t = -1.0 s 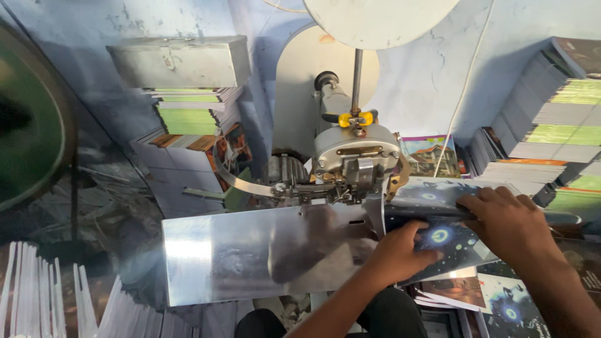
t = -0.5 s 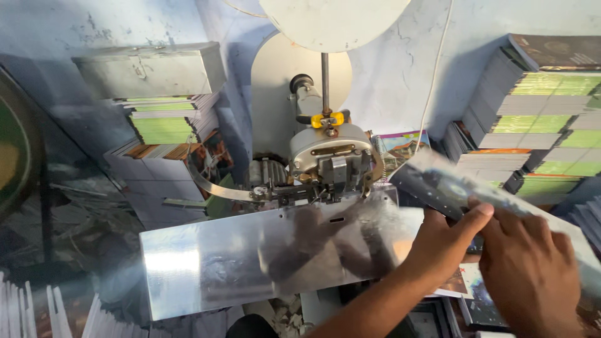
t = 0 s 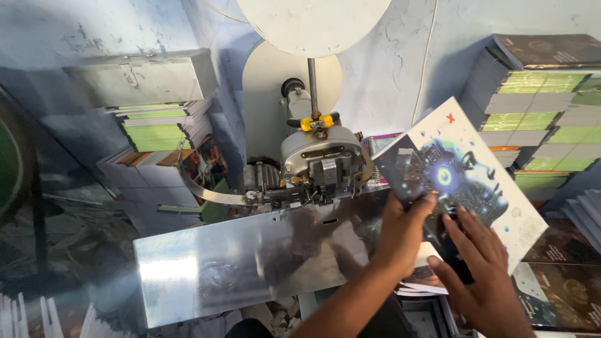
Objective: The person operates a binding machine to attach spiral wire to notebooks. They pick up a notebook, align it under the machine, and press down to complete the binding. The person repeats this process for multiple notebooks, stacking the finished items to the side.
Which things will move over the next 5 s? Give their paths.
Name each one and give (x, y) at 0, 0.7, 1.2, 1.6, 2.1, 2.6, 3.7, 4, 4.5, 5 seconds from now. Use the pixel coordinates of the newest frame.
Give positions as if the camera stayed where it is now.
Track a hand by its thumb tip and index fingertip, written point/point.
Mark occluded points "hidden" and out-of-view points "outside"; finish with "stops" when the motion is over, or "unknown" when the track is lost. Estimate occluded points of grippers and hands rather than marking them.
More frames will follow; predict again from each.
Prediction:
notebook with blue digital face cover: (458, 188) (476, 200) (506, 227) (503, 288) (510, 329) (449, 334) (424, 333) (424, 333) hidden hidden
left hand: (431, 200)/(428, 187) (415, 204)/(413, 192) (428, 206)/(421, 193) (407, 219)/(389, 201) (403, 220)/(382, 199) (399, 221)/(379, 199) (359, 243)/(364, 214) (341, 248)/(338, 217) (290, 254)/(278, 228) (268, 254)/(252, 230)
right hand: (440, 260)/(453, 219) (505, 271)/(515, 255) (531, 289)/(541, 269) (536, 315)/(545, 305) (522, 336)/(532, 332) (509, 330)/(523, 333) (410, 250)/(423, 216) (387, 249)/(396, 218) (340, 251)/(344, 219) (297, 256)/(286, 233)

